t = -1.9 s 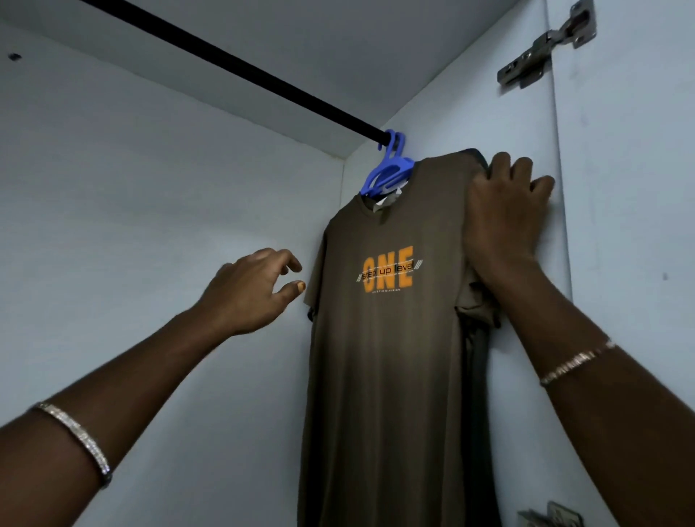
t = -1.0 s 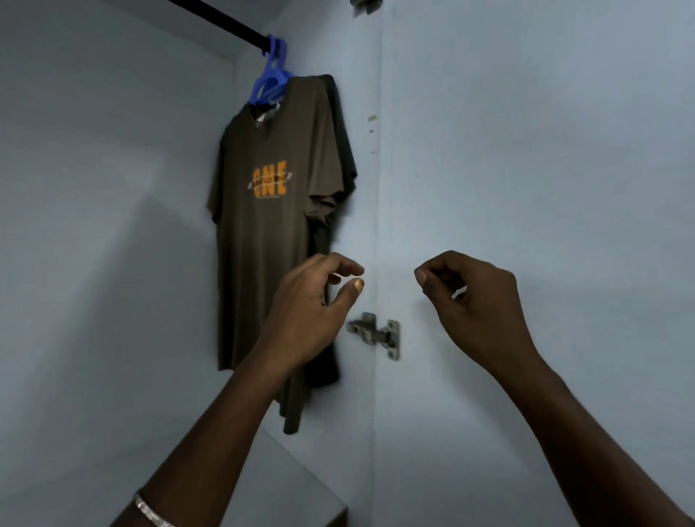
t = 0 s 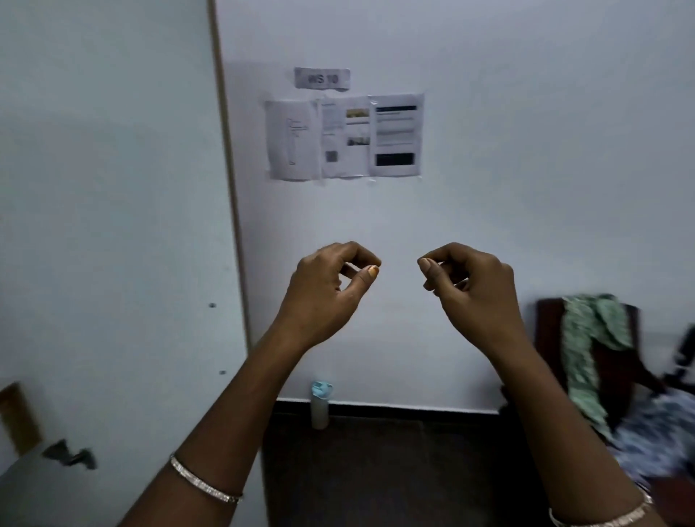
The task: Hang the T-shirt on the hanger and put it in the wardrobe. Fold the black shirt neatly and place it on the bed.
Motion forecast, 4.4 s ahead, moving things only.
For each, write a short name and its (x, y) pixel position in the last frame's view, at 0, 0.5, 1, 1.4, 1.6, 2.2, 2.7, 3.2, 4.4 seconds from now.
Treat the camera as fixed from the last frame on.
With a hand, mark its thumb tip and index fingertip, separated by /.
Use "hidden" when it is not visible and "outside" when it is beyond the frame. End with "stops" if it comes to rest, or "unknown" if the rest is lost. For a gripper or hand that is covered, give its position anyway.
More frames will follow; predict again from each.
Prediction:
left hand: (382, 267)/(385, 266) (643, 329)/(650, 332) outside outside outside outside outside outside outside
right hand: (433, 262)/(432, 270) outside outside outside outside outside outside outside outside

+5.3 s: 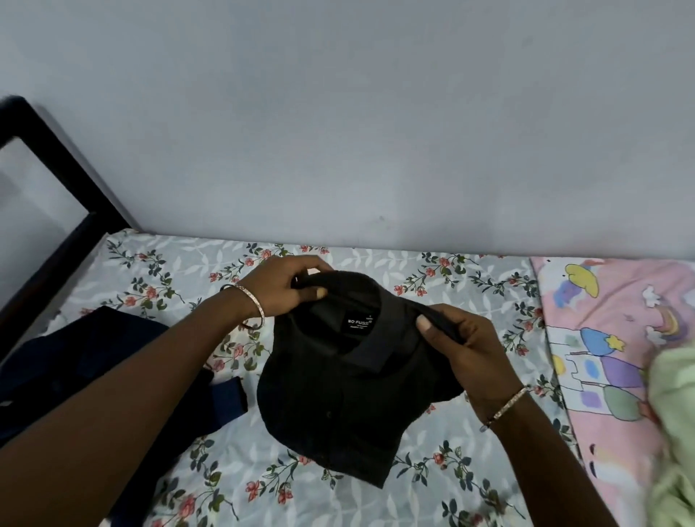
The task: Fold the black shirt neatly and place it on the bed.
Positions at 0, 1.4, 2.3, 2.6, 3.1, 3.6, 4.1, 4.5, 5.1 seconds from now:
black long-sleeved shirt: (347, 380) (529, 382) (374, 428) (378, 428) (378, 431) (375, 434) (375, 438) (378, 432) (372, 434)
left hand: (325, 292)/(327, 283) (396, 272)/(403, 273) (213, 453)/(214, 434) outside outside outside outside/(219, 526) outside (319, 507)/(308, 473)
right hand: (417, 320)/(406, 317) (417, 414)/(415, 413) (328, 501)/(323, 486) outside/(375, 524) outside outside outside outside outside

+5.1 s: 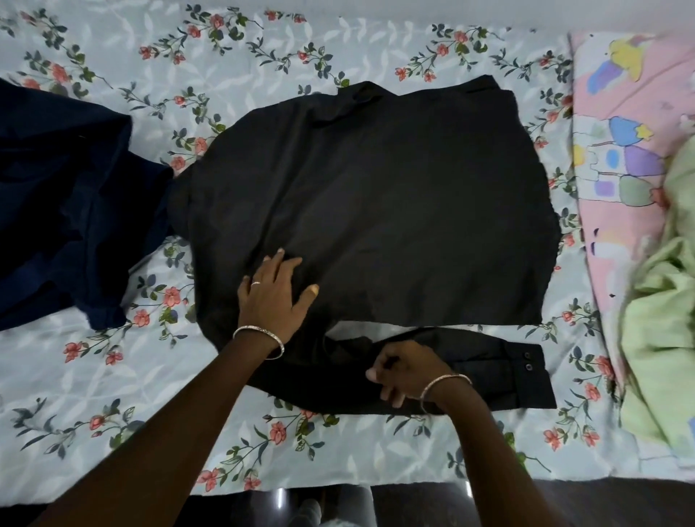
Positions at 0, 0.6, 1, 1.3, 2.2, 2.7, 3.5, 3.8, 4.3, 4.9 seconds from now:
black long-sleeved shirt: (369, 223) (357, 225) (370, 228) (364, 231) (376, 231) (374, 229) (343, 216) (340, 209) (331, 196) (334, 193)
left hand: (314, 287)/(299, 261) (355, 320)/(338, 277) (344, 275)/(330, 248) (305, 256)/(287, 225) (359, 173)/(349, 146) (359, 171)/(353, 143) (250, 96)/(240, 134) (255, 105)/(258, 98) (260, 139)/(258, 117) (229, 110)/(227, 110)
right hand: (378, 364)/(386, 370) (515, 300)/(531, 315) (526, 286)/(551, 293) (526, 235)/(549, 251) (466, 124)/(467, 99) (491, 110)/(493, 101) (325, 69)/(338, 108) (323, 70)/(345, 107) (348, 78)/(346, 70) outside

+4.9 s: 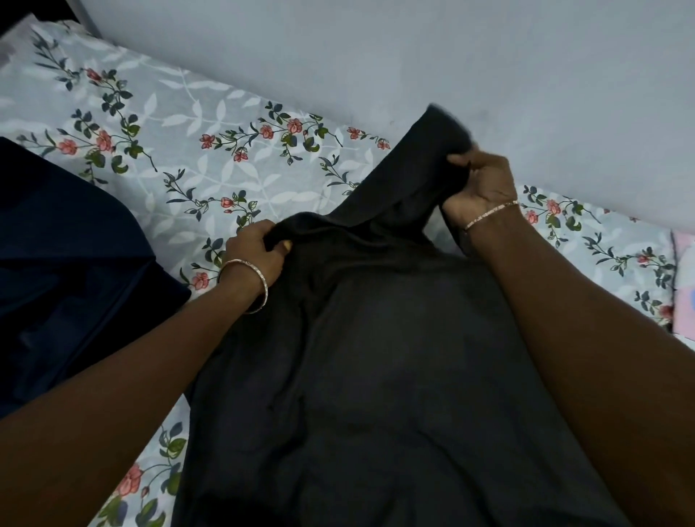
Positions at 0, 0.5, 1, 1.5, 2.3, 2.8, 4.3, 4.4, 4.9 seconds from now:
black long-sleeved shirt: (386, 386) (381, 397) (391, 433) (401, 478) (412, 460) (428, 462) (433, 478) (430, 473) (438, 457)
left hand: (285, 240)/(283, 237) (273, 268)/(274, 260) (257, 304)/(272, 281) (225, 294)/(255, 276) (422, 422)/(419, 384) (446, 395)/(451, 372) (303, 301)/(306, 289) (284, 290)/(266, 280) (295, 281)/(294, 271)
right hand: (443, 163)/(446, 134) (462, 192)/(451, 173) (500, 339)/(488, 340) (445, 481)/(421, 454) (615, 408)/(630, 410) (606, 369)/(616, 375) (550, 358)/(545, 338) (555, 347)/(555, 338) (619, 366)/(629, 371)

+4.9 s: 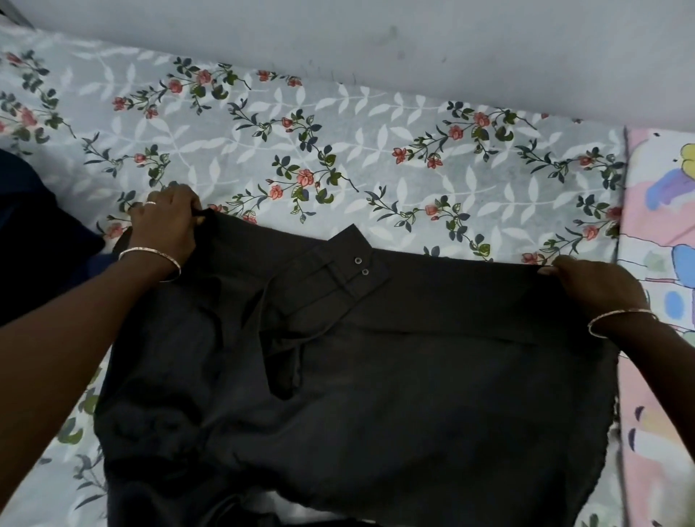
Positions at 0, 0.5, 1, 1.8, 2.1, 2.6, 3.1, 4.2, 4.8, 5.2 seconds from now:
black long-sleeved shirt: (347, 375) (361, 371) (348, 379) (307, 385) (306, 378) (319, 377) (331, 369) (343, 367) stops
left hand: (194, 218)/(192, 208) (289, 272)/(283, 247) (201, 305)/(227, 277) (226, 300)/(247, 269) (218, 295)/(232, 294) (218, 274)/(225, 283) (253, 279)/(251, 278) (350, 345)/(358, 309) (238, 235)/(235, 240) (257, 217)/(253, 221)
right hand: (550, 273)/(565, 279) (429, 294)/(437, 266) (346, 328)/(352, 321) (405, 367)/(388, 328) (536, 335)/(528, 290) (561, 343)/(547, 354) (512, 273)/(525, 275) (581, 322)/(591, 314) (588, 350)/(584, 339) unknown

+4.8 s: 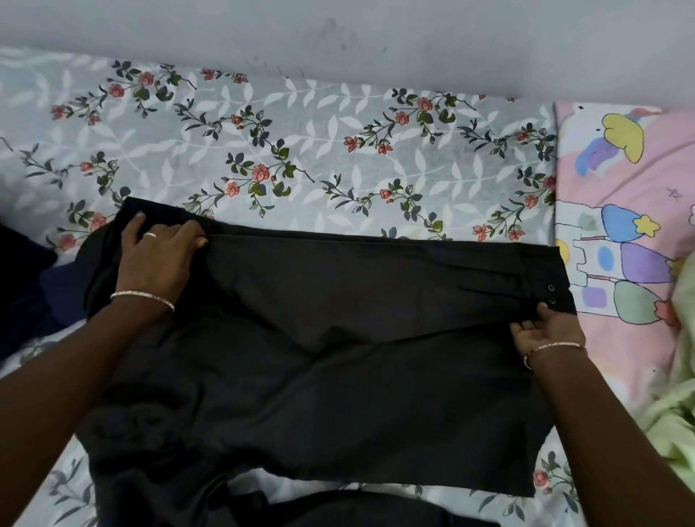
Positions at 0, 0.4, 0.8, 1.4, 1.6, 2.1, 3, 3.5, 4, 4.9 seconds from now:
black long-sleeved shirt: (315, 353) (317, 353) (312, 351) (313, 353) (316, 350) (315, 352) (312, 354) (330, 352) (330, 365) (324, 375)
left hand: (197, 233)/(195, 238) (215, 215)/(212, 220) (207, 223)/(203, 223) (206, 221)/(203, 227) (195, 213)/(185, 216) (143, 224)/(137, 227) (246, 261)/(240, 231) (287, 332)/(270, 297) (291, 426)/(278, 379) (272, 465)/(282, 447)

